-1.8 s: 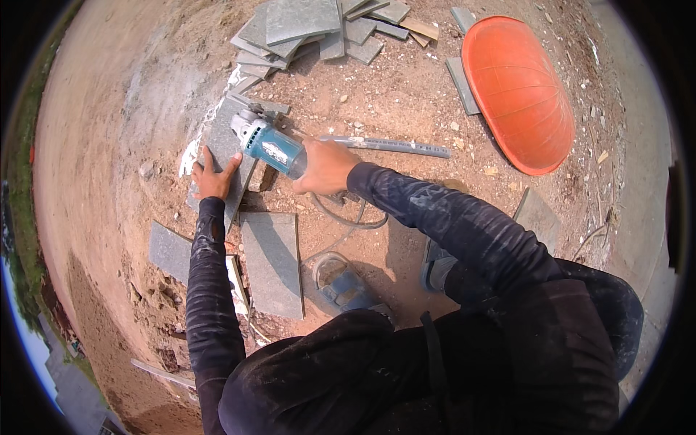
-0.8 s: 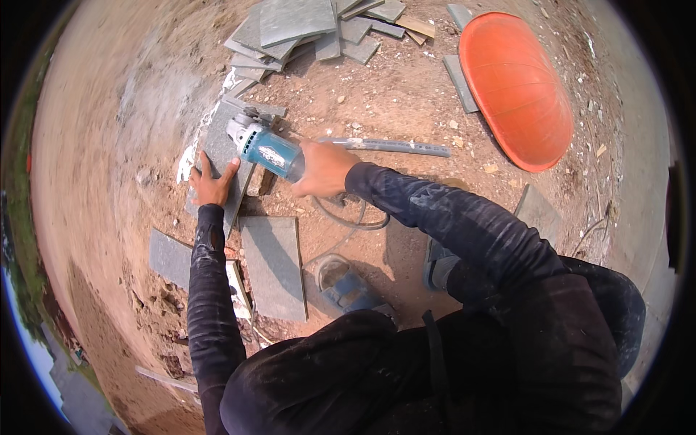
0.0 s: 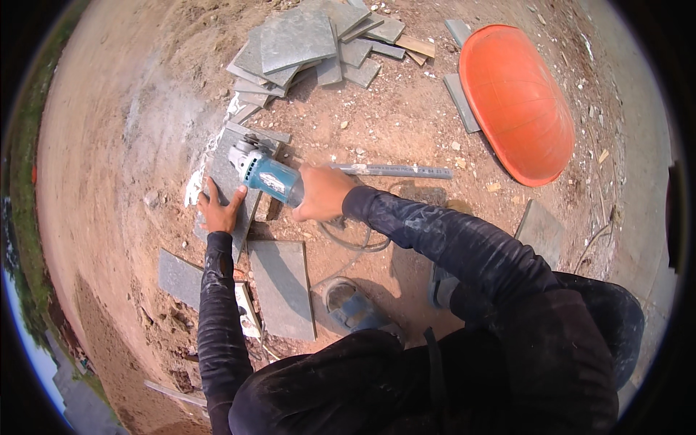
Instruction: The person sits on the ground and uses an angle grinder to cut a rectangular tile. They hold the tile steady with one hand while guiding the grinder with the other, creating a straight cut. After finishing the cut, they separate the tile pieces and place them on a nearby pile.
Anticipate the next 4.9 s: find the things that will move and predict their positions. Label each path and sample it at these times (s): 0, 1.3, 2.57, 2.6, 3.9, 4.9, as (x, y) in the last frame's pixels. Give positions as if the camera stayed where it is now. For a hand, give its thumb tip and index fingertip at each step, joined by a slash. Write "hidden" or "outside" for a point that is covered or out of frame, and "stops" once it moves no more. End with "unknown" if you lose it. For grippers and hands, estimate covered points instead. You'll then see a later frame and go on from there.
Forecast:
teal angle grinder: (271, 176) (261, 172) (253, 167) (252, 167) (240, 161) (231, 157)
right hand: (300, 217)/(312, 182) (291, 210)/(303, 180) (281, 202)/(293, 170) (281, 202)/(292, 171) (268, 195)/(280, 169) (254, 191)/(271, 162)

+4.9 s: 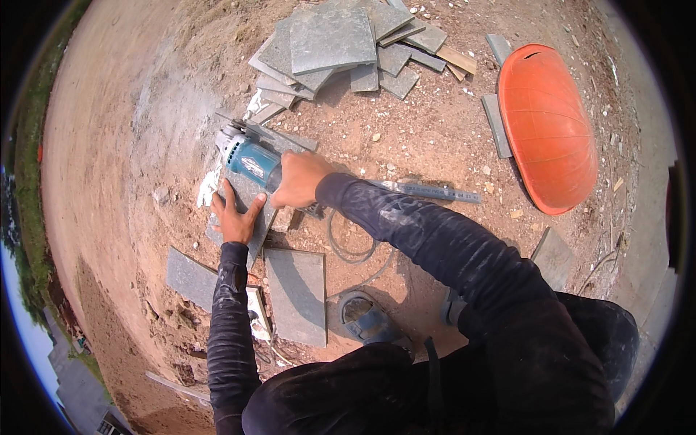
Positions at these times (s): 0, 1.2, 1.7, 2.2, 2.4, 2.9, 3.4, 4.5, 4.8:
teal angle grinder: (253, 163) (244, 154) (241, 148) stops
right hand: (278, 202)/(295, 170) (267, 195)/(281, 161) (260, 184)/(278, 159) (257, 185)/(279, 155) (260, 185)/(277, 155) (262, 186)/(278, 156) (259, 184)/(277, 152) stops

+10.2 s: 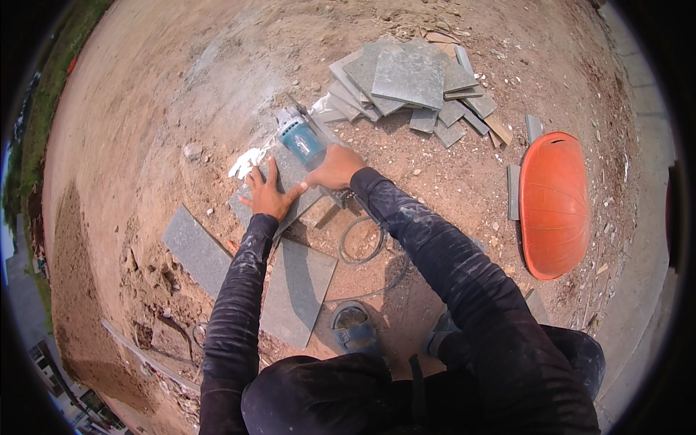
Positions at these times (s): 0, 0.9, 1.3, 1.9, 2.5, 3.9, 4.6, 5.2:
teal angle grinder: (303, 142) (306, 143) (306, 143) (308, 144) (309, 146) (312, 150) stops

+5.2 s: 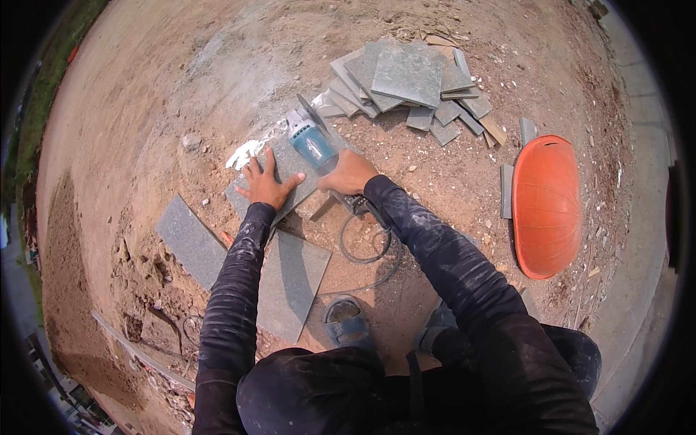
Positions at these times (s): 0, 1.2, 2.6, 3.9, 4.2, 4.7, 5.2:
right hand: (321, 187)/(342, 164) (327, 189)/(346, 169) (327, 193)/(347, 173) (327, 194)/(348, 174) (330, 195)/(349, 172) stops

